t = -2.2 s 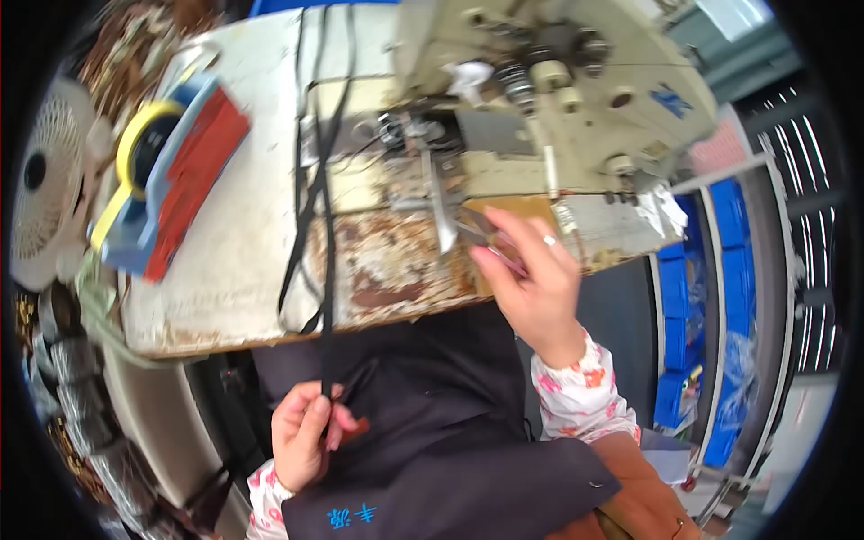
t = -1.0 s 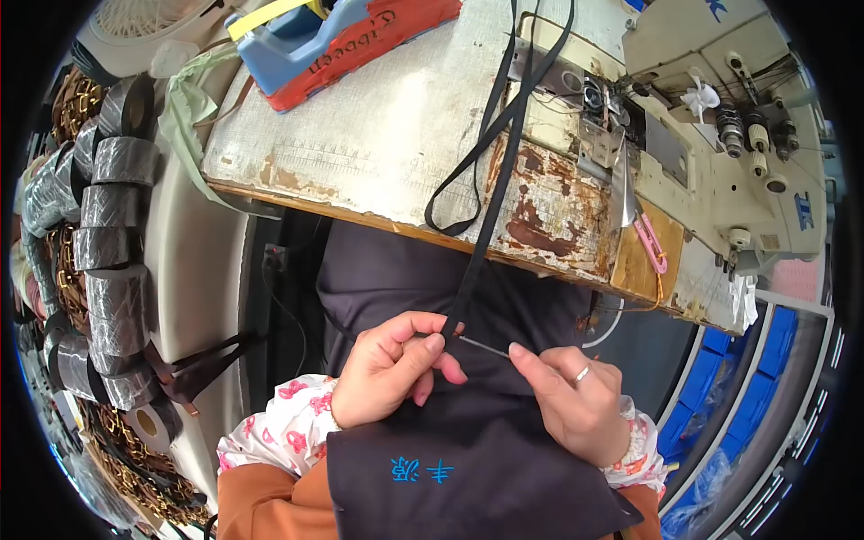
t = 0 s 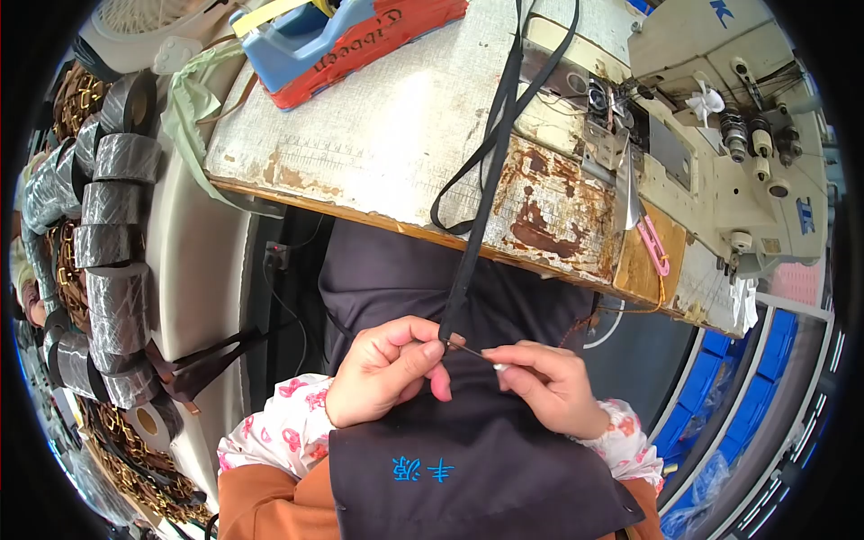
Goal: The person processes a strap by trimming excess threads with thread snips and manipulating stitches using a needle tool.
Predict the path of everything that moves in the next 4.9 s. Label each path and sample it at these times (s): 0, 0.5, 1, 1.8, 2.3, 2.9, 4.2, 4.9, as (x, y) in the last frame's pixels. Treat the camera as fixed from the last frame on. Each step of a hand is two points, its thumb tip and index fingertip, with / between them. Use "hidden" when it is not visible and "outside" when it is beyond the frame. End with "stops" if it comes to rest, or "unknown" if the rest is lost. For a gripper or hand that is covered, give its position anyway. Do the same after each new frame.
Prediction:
black strap: (462, 283) (482, 301) (521, 331) (496, 372) (496, 289) (511, 167) (507, 252) (485, 265)
pink thread snips: (651, 240) (651, 240) (651, 240) (651, 240) (651, 240) (651, 240) (537, 277) (492, 313)
white-handled needle tool: (494, 363) (490, 380) (495, 376) (572, 391) (521, 308) (447, 382) (695, 255) (695, 255)
left hand: (433, 344)/(457, 339) (436, 360)/(453, 361) (445, 378)/(459, 375) (427, 378)/(441, 377) (438, 384)/(457, 398) (494, 216)/(508, 195) (461, 361)/(470, 356) (455, 321)/(473, 311)
right hand: (504, 376)/(491, 353) (498, 387)/(481, 380) (500, 383)/(491, 393) (547, 371)/(539, 405) (495, 312)/(466, 298) (450, 385)/(454, 368) (497, 282)/(503, 275) (498, 327)/(506, 286)

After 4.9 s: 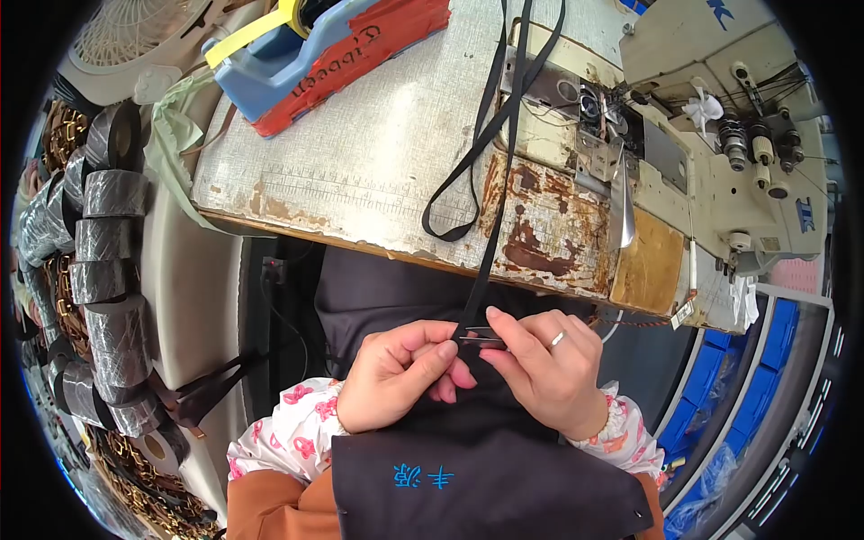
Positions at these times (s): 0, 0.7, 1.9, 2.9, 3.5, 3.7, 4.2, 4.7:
black strap: (477, 290) (472, 291) (470, 294) (469, 291) (537, 138) (649, 129) (428, 159) (456, 214)
pink thread snips: (486, 337) (481, 339) (481, 339) (473, 330) (531, 321) (501, 292) (526, 310) (545, 316)
left hand: (448, 349)/(467, 336) (445, 346)/(466, 340) (445, 348)/(464, 346) (449, 336)/(466, 338) (544, 37)/(591, 47) outside (434, 16)/(485, 21) (449, 241)/(485, 236)
right hand: (492, 352)/(498, 313) (489, 350)/(493, 315) (480, 357)/(484, 318) (485, 342)/(491, 318) (489, 321)/(490, 276) (463, 294)/(469, 229) (482, 318)/(480, 306) (507, 322)/(502, 307)

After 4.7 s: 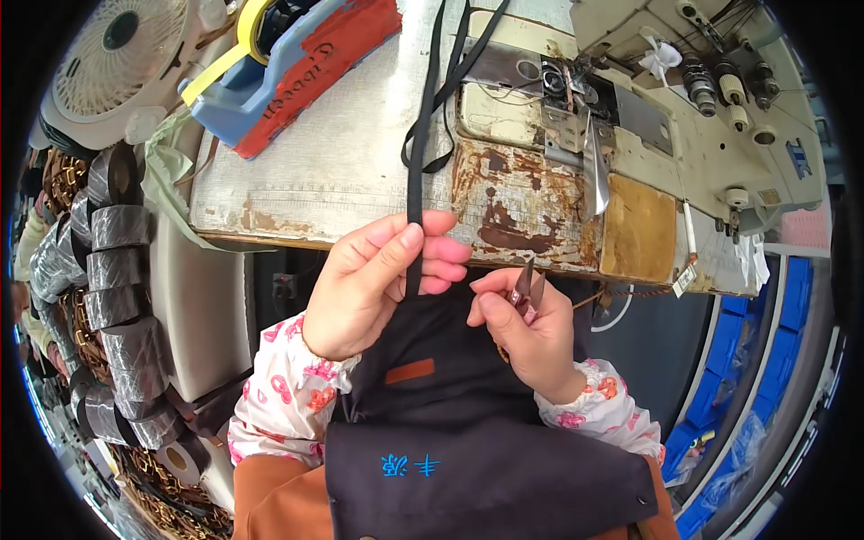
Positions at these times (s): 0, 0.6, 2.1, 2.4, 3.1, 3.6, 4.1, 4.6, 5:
black strap: (414, 202) (430, 223) (396, 243) (388, 232) (416, 247) (446, 262) (458, 268) (497, 213) (564, 231)
pink thread snips: (524, 293) (505, 297) (513, 340) (519, 333) (502, 355) (520, 326) (537, 369) (584, 379) (662, 342)
left hand: (408, 228)/(448, 220) (412, 230)/(448, 209) (408, 256)/(426, 258) (394, 240)/(414, 245) (430, 270)/(438, 273) (453, 291)/(465, 289) (470, 291)/(471, 296) outside (430, 10)/(445, 13)
right hand: (483, 302)/(476, 288) (458, 311)/(463, 306) (471, 336)/(477, 332) (477, 339)/(475, 335) (498, 335)/(494, 326) (488, 334)/(484, 341) (491, 387)/(492, 385) (538, 381)/(546, 377) (648, 345)/(637, 348)

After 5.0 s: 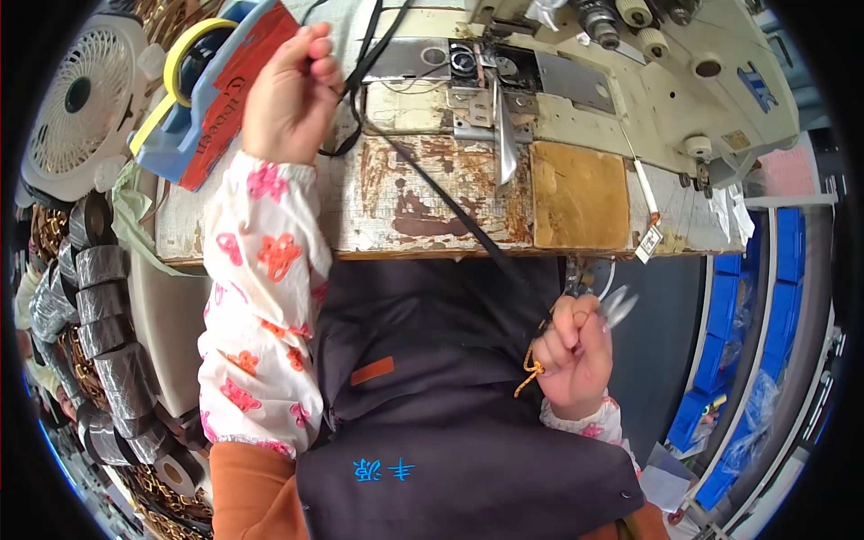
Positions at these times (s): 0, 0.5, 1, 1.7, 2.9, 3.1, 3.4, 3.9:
black strap: (452, 207) (441, 211) (410, 227) (473, 240) (433, 332) (431, 315) (415, 304) (423, 298)
pink thread snips: (610, 313) (551, 304) (516, 378) (530, 360) (484, 328) (489, 326) (490, 324) (564, 304)
left hand: (305, 28)/(322, 26) (285, 46)/(311, 35) (313, 48)/(324, 45) (416, 125)/(442, 117) (403, 383)/(416, 390) (407, 373)/(415, 378) (391, 355)/(412, 354) (400, 362)/(414, 345)
right hand: (593, 319)/(581, 323) (531, 294)/(532, 293) (477, 352)/(503, 366) (494, 351)/(492, 378) (463, 336)/(454, 347) (464, 337)/(455, 346) (464, 345)/(459, 353) (530, 289)/(531, 277)

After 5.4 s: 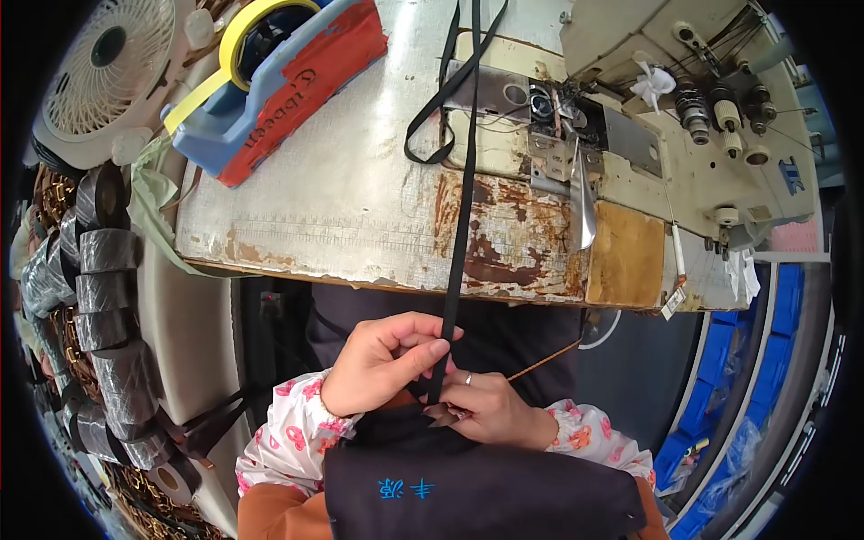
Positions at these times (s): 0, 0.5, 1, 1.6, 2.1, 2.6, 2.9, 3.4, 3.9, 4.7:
black strap: (452, 297) (448, 302) (449, 293) (298, 288) (381, 300) (474, 335) (464, 319) (492, 322) (508, 331) (486, 334)
pink thread snips: (445, 414) (456, 406) (513, 393) (576, 378) (586, 390) (571, 380) (625, 230) (638, 246) (638, 246) (504, 408)
left hand: (441, 347)/(456, 332) (436, 348)/(452, 336) (444, 316)/(473, 262) (254, 257)/(253, 217) (348, 293)/(358, 242) (487, 357)/(506, 348) (479, 343)/(498, 332) (494, 351)/(518, 342) (503, 349)/(530, 337) (479, 345)/(506, 339)
right hand: (437, 411)/(445, 405) (450, 402)/(448, 384) (468, 401)/(472, 359) (554, 381)/(551, 378) (566, 395)/(563, 392) (553, 383)/(559, 360) (634, 249)/(647, 227) (677, 243)/(682, 230) (682, 265)/(689, 250) (494, 409)/(499, 395)

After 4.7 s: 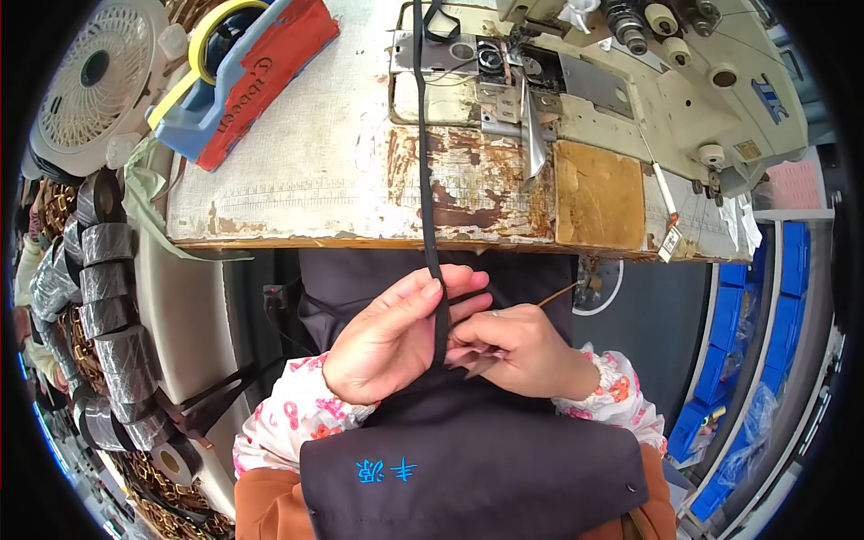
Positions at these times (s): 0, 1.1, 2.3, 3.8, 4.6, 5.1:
black strap: (436, 270) (428, 270) (451, 285) (424, 293) (418, 296) (462, 313)
pink thread snips: (475, 358) (464, 331) (547, 362) (597, 198) stops
white-handled needle tool: (663, 186) (663, 186) (663, 186) (448, 340) (438, 343) (449, 366)
left hand: (429, 281)/(459, 275) (423, 291)/(449, 276) (436, 314)/(455, 305) (407, 338)/(430, 333) (401, 347)/(423, 345) (398, 374)/(415, 381)
right hand: (462, 358)/(463, 340) (477, 342)/(492, 324) (500, 370)/(508, 357) (496, 358)/(460, 330) (471, 356)/(438, 334) (449, 365)/(444, 390)

